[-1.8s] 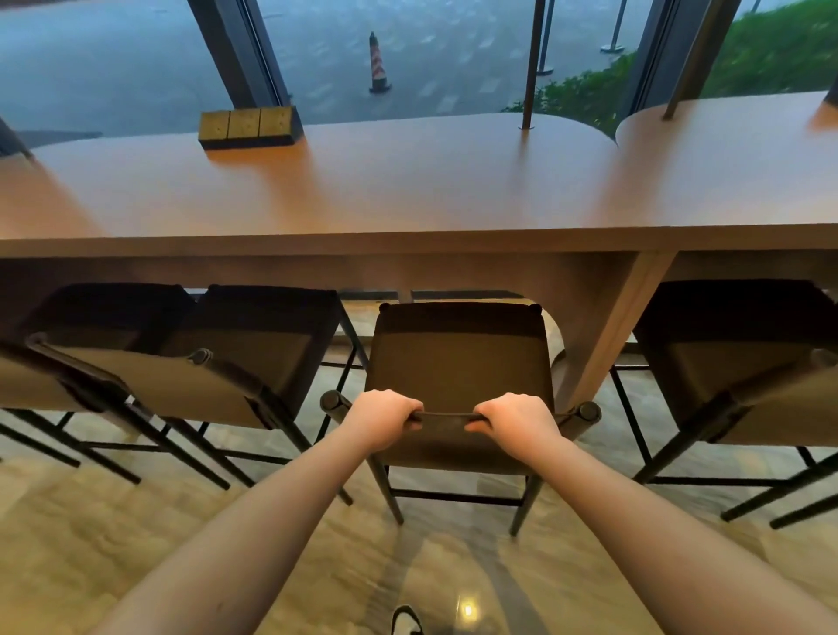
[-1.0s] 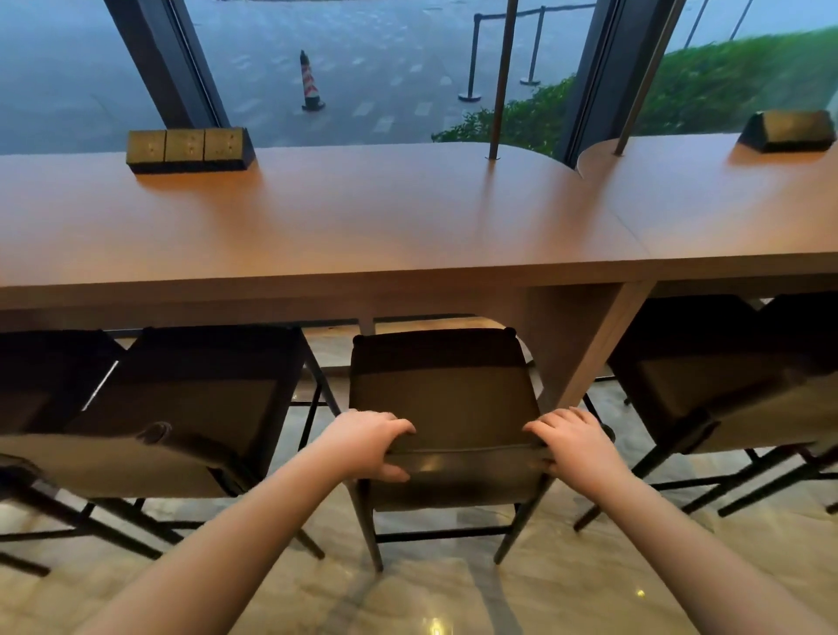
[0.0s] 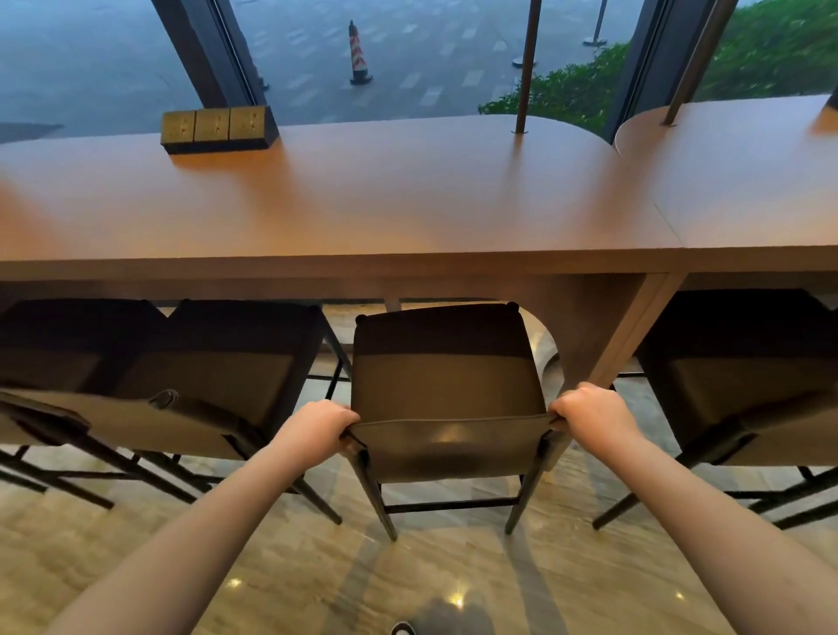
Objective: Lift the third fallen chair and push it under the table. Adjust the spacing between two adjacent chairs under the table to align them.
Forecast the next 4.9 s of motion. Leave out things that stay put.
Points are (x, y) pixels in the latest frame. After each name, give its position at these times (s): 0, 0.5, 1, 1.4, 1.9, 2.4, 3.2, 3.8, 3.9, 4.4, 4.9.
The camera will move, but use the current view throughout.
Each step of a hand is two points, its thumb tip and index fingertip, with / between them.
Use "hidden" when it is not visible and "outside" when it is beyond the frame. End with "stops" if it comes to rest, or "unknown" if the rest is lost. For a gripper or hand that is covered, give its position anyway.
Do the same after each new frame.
dark brown bar chair: (448, 399) (442, 386) (441, 379) (440, 375) (445, 379) (442, 383) (442, 383) (442, 383) (442, 383) (445, 378) (451, 378)
left hand: (351, 434)/(356, 434) (343, 406)/(345, 407) (342, 396)/(347, 395) (345, 392)/(348, 389) (347, 400)/(351, 397) (371, 398)/(361, 347) (234, 406)/(229, 345) (194, 428)/(210, 373) (193, 428)/(213, 393) (191, 417)/(206, 401) (208, 405)/(225, 391)
right hand: (564, 415)/(553, 415) (544, 401)/(539, 402) (538, 390)/(536, 390) (535, 388)/(537, 386) (543, 397)/(543, 389) (504, 403)/(514, 355) (341, 400)/(368, 351) (285, 404)/(314, 356) (296, 405)/(314, 359) (319, 410)/(319, 380) (317, 406)/(321, 386)

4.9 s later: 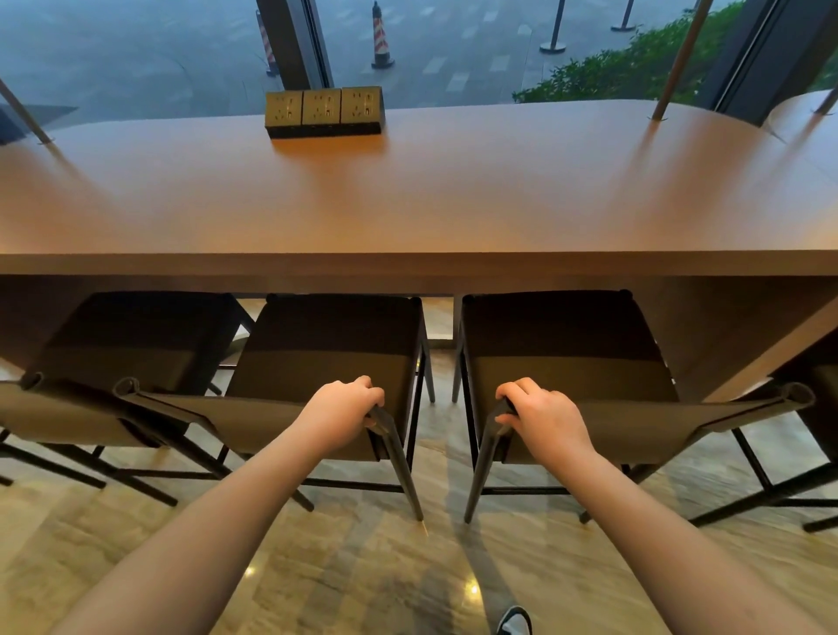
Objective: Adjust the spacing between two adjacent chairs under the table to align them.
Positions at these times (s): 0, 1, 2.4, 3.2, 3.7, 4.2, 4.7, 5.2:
dark brown bar chair: (579, 382) (575, 381) (540, 376) stops
dark brown bar chair: (314, 377) (320, 378) (326, 384) (326, 384) (306, 380) (287, 378) (265, 377) (243, 375)
dark brown bar chair: (111, 373) (111, 373) (111, 373) (111, 373) (115, 371) (109, 372) (100, 369) (87, 371)
left hand: (369, 414)/(382, 398) (394, 406)/(405, 389) (230, 424)/(225, 379) (15, 415)/outside (57, 408)/(80, 380) (68, 399)/(80, 387) (71, 398)/(87, 384) (75, 398)/(89, 385)
right hand: (501, 418)/(500, 395) (485, 402)/(487, 382) (327, 403)/(341, 364) (111, 410)/(134, 363) (138, 409)/(156, 385) (146, 407)/(157, 387) (144, 405)/(154, 386) (141, 402)/(154, 382)

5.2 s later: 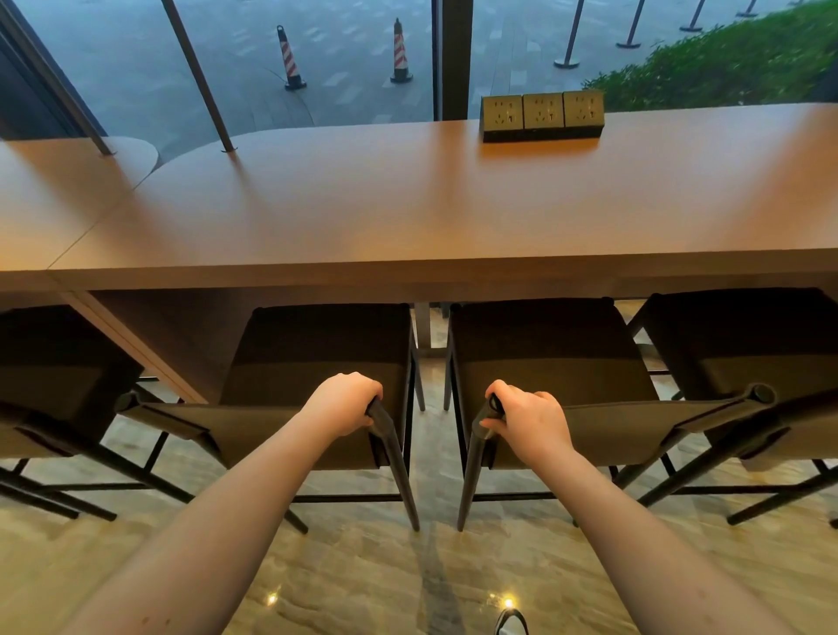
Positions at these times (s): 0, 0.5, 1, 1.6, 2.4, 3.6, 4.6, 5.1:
dark brown bar chair: (560, 384) (562, 384) (574, 397) (574, 397) (574, 397) hidden hidden hidden
dark brown bar chair: (308, 389) (308, 389) (185, 392) stops
left hand: (372, 416)/(382, 402) (375, 416)/(382, 397) (409, 384)/(382, 328) (359, 391)/(317, 340) outside outside outside outside
right hand: (482, 417)/(487, 395) (483, 419)/(490, 399) (482, 388)/(500, 336) (433, 379)/(442, 319) outside outside outside outside

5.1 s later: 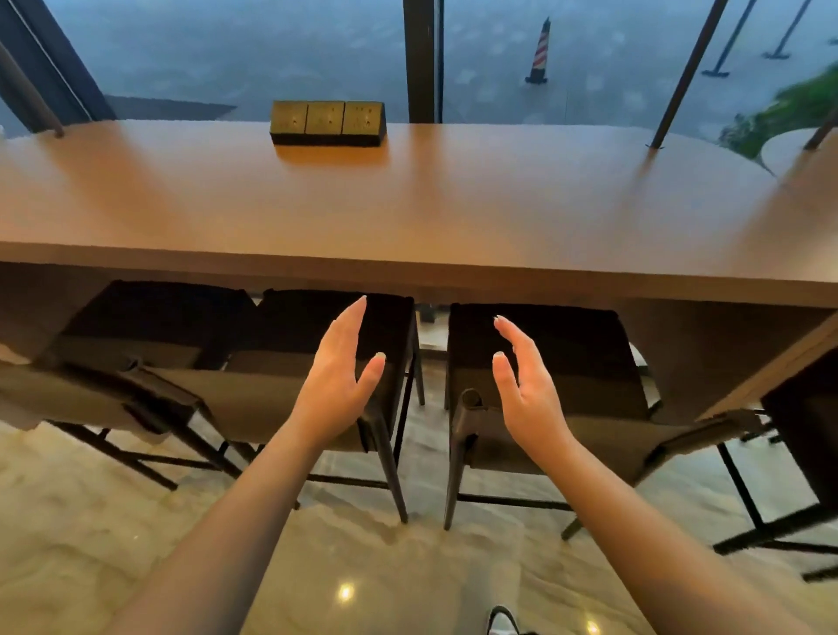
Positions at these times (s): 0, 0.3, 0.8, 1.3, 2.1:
left hand: (386, 348)/(366, 296) (359, 365)/(351, 307) (358, 400)/(360, 371) (364, 395)/(365, 370) (367, 397)/(368, 369)
right hand: (496, 349)/(498, 316) (452, 360)/(466, 333) (457, 416)/(458, 396) (452, 405)/(455, 387) (449, 407)/(450, 386)

